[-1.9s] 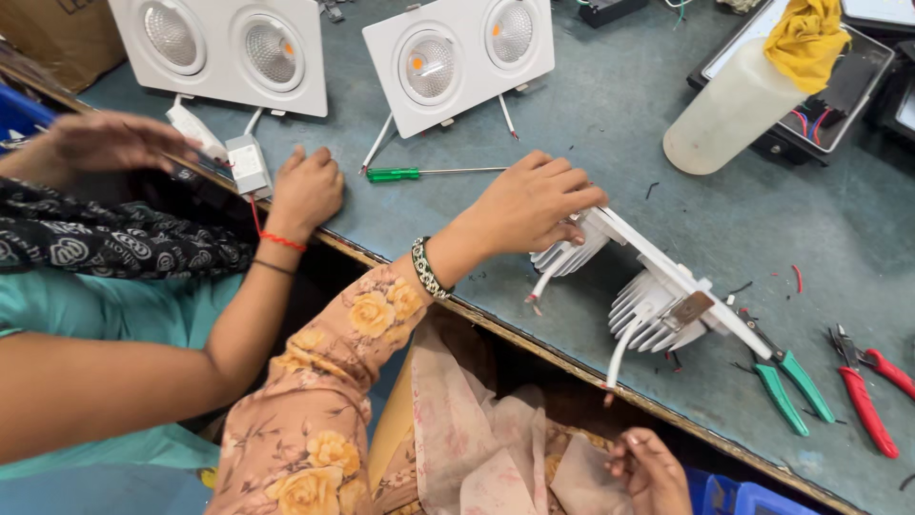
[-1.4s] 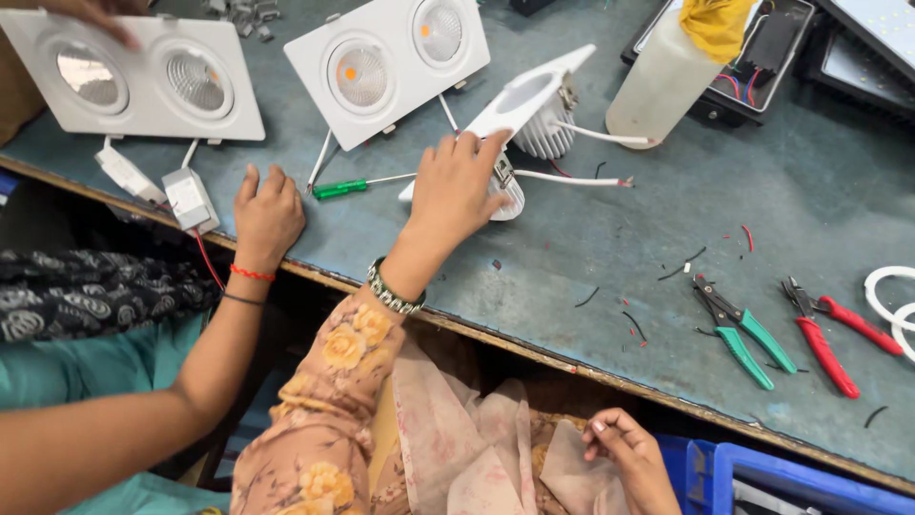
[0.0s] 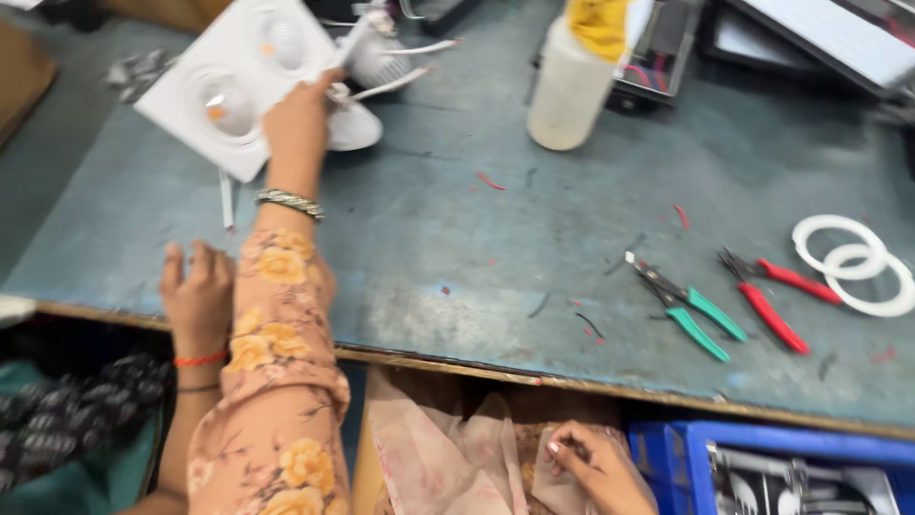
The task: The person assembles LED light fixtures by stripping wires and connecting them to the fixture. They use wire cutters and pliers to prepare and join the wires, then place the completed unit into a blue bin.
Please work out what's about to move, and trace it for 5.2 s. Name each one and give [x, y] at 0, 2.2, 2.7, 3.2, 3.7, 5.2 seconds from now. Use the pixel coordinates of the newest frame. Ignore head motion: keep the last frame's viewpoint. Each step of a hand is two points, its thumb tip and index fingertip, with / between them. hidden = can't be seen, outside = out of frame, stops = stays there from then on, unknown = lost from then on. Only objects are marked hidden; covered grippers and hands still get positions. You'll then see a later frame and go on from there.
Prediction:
green-handled screwdriver: [465, 260] [465, 260] [465, 260] [465, 260] [465, 260] [372, 246]
right hand: [553, 447]/[556, 454] [762, 463]/[849, 465] outside [784, 453]/[773, 438] [773, 452]/[753, 445] [676, 263]/[660, 269]

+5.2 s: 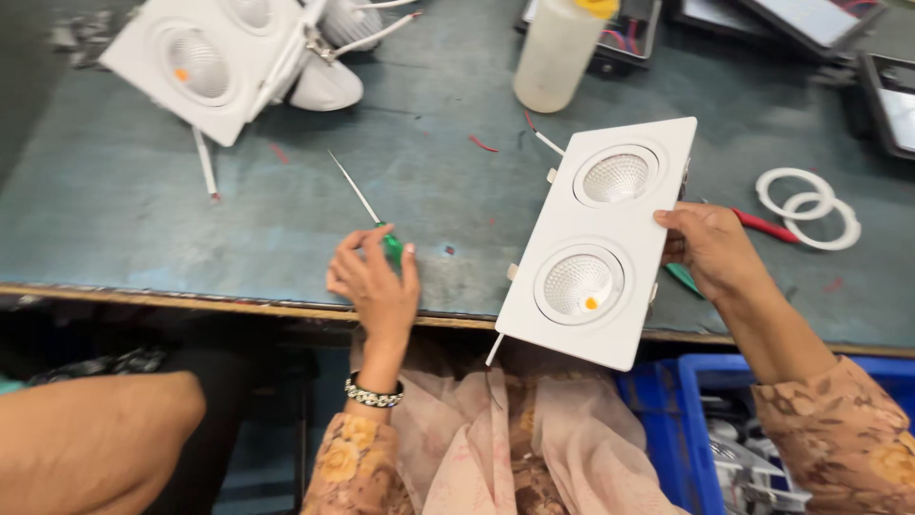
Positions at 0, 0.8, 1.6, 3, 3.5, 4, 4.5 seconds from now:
white twin-spot LED fixture: [598, 236] [641, 219] [582, 203] [551, 217] stops
red-handled wire cutters: [758, 225] [758, 225] [758, 225] [674, 229] [579, 228] [573, 227] [569, 227]
left hand: [411, 248]/[387, 226] [429, 276]/[427, 271] [476, 198]/[462, 194] [510, 148]/[518, 133] [543, 189]/[543, 183] [538, 193]/[538, 188] [536, 198]/[537, 193]
right hand: [666, 216]/[649, 224] [694, 223]/[669, 222] [646, 288]/[659, 264] [652, 231]/[668, 203] [550, 252]/[582, 207] stops

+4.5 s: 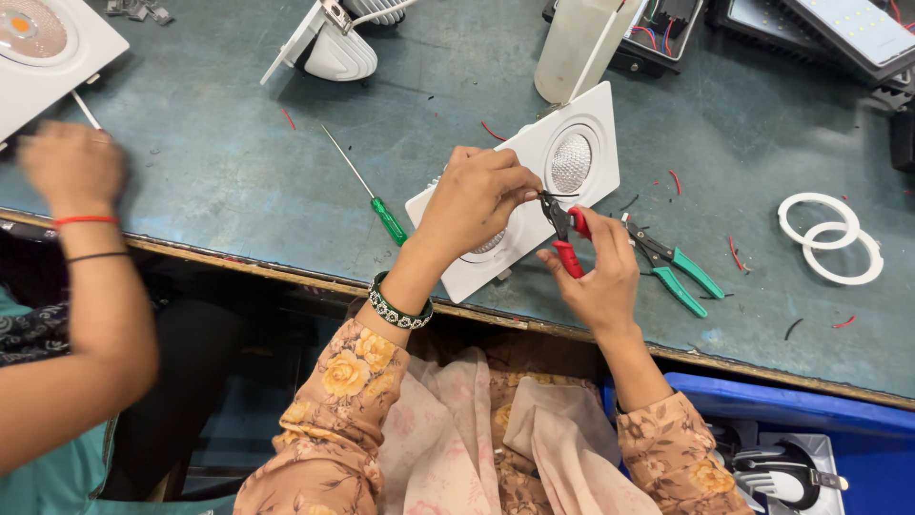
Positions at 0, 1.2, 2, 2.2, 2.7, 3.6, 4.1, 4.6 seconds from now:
white twin-spot LED fixture: [523, 197] [523, 197] [523, 197] [523, 197] [523, 197] [515, 240] [494, 193] [483, 203]
red-handled wire cutters: [566, 229] [644, 243] [662, 244] [662, 244] [684, 246] [738, 312] [711, 311] [686, 322]
left hand: [533, 195]/[535, 190] [657, 72]/[656, 72] [657, 194]/[656, 186] [656, 195]/[653, 189] [657, 177]/[663, 159] [646, 146]/[654, 147] [637, 175]/[648, 175] [642, 219]/[647, 210]
right hand: [538, 251]/[578, 209] [633, 239]/[628, 210] [625, 247]/[662, 215] [631, 247]/[669, 215] [674, 247]/[655, 222] [754, 310]/[702, 269] [726, 316]/[680, 280] [663, 352]/[658, 291]

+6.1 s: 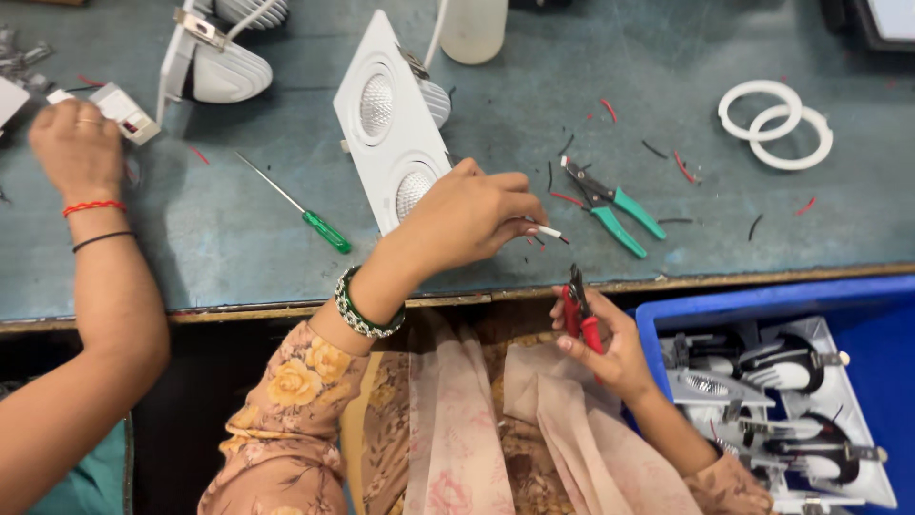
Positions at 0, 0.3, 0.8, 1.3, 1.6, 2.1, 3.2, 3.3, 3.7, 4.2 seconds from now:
white twin-spot LED fixture: [397, 143] [393, 144] [391, 147] [387, 151] [388, 148] [386, 152] [386, 164] [383, 165] stops
red-handled wire cutters: [579, 309] [569, 310] [559, 312] [553, 323] [551, 326] [552, 328] [536, 344] stops
left hand: [529, 234]/[534, 229] [526, 246]/[530, 240] [526, 249]/[521, 244] [522, 256]/[514, 254] [522, 258]/[513, 256] [519, 264]/[510, 261] [505, 282]/[508, 283] [506, 283]/[507, 283] [501, 261]/[515, 249] [501, 259]/[503, 262]
right hand: [561, 342]/[559, 293] [556, 341]/[548, 297] [552, 346]/[543, 302] [553, 356]/[529, 324] [551, 353]/[530, 327] [549, 350]/[530, 339] [533, 369]/[513, 352] stops

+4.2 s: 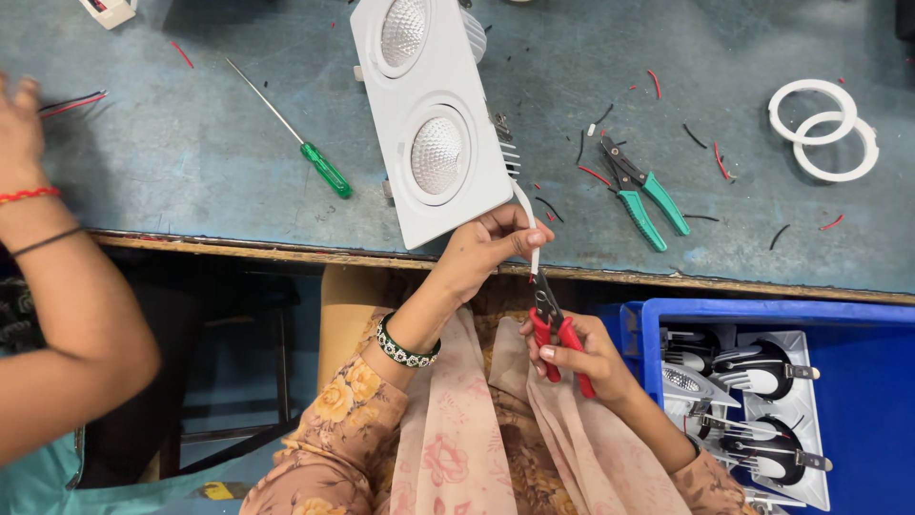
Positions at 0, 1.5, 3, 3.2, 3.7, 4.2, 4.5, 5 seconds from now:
white twin-spot LED fixture: [426, 97] [431, 88] [436, 110] [442, 103] [444, 106] [447, 94] stops
red-handled wire cutters: [552, 326] [552, 322] [568, 276] [587, 274] [595, 293] [638, 267] [618, 268] [641, 258]
left hand: [537, 237]/[535, 240] [540, 237]/[536, 244] [524, 259]/[518, 232] [540, 285]/[530, 256] [570, 275]/[586, 260] [570, 270]/[574, 253] [552, 252]/[556, 243] [582, 261]/[586, 247]
right hand: [546, 352]/[529, 333] [542, 346]/[528, 332] [547, 289]/[544, 275] [562, 280]/[562, 266] [578, 294]/[583, 280] [594, 273]/[608, 245] [566, 275]/[594, 238] [598, 257]/[613, 238]

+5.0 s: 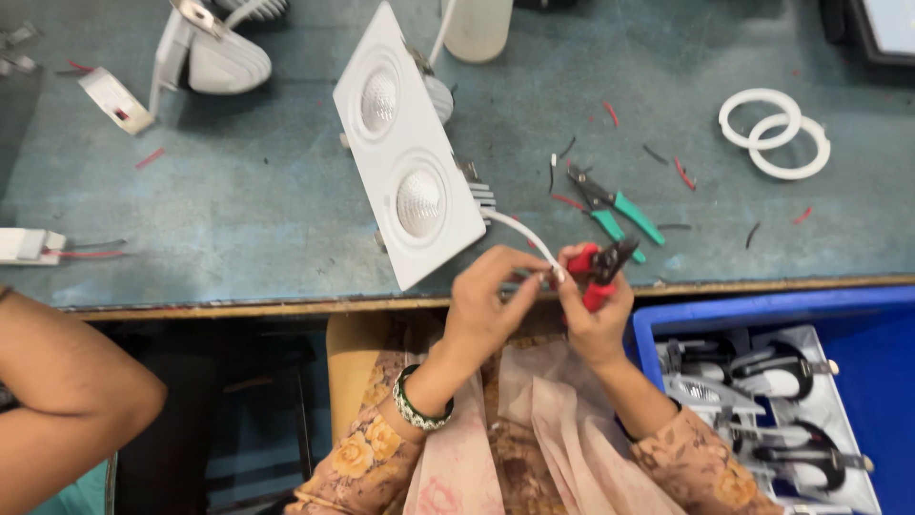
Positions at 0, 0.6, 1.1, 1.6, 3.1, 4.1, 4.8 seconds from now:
white twin-spot LED fixture: [403, 153] [394, 155] [407, 160] [401, 156] [386, 139] [312, 167] [304, 172]
red-handled wire cutters: [599, 272] [592, 278] [587, 261] [590, 260] [639, 261] [606, 275] [552, 295]
left hand: [539, 280]/[540, 267] [532, 272]/[542, 264] [547, 236]/[564, 216] [548, 230]/[567, 211] [418, 246]/[433, 238] [452, 233]/[457, 225] [439, 246]/[435, 221]
right hand: [561, 276]/[571, 257] [560, 273]/[573, 257] [572, 292]/[593, 237] [574, 289]/[597, 236] [632, 266]/[612, 239] [592, 283]/[596, 257] [530, 323]/[530, 276]

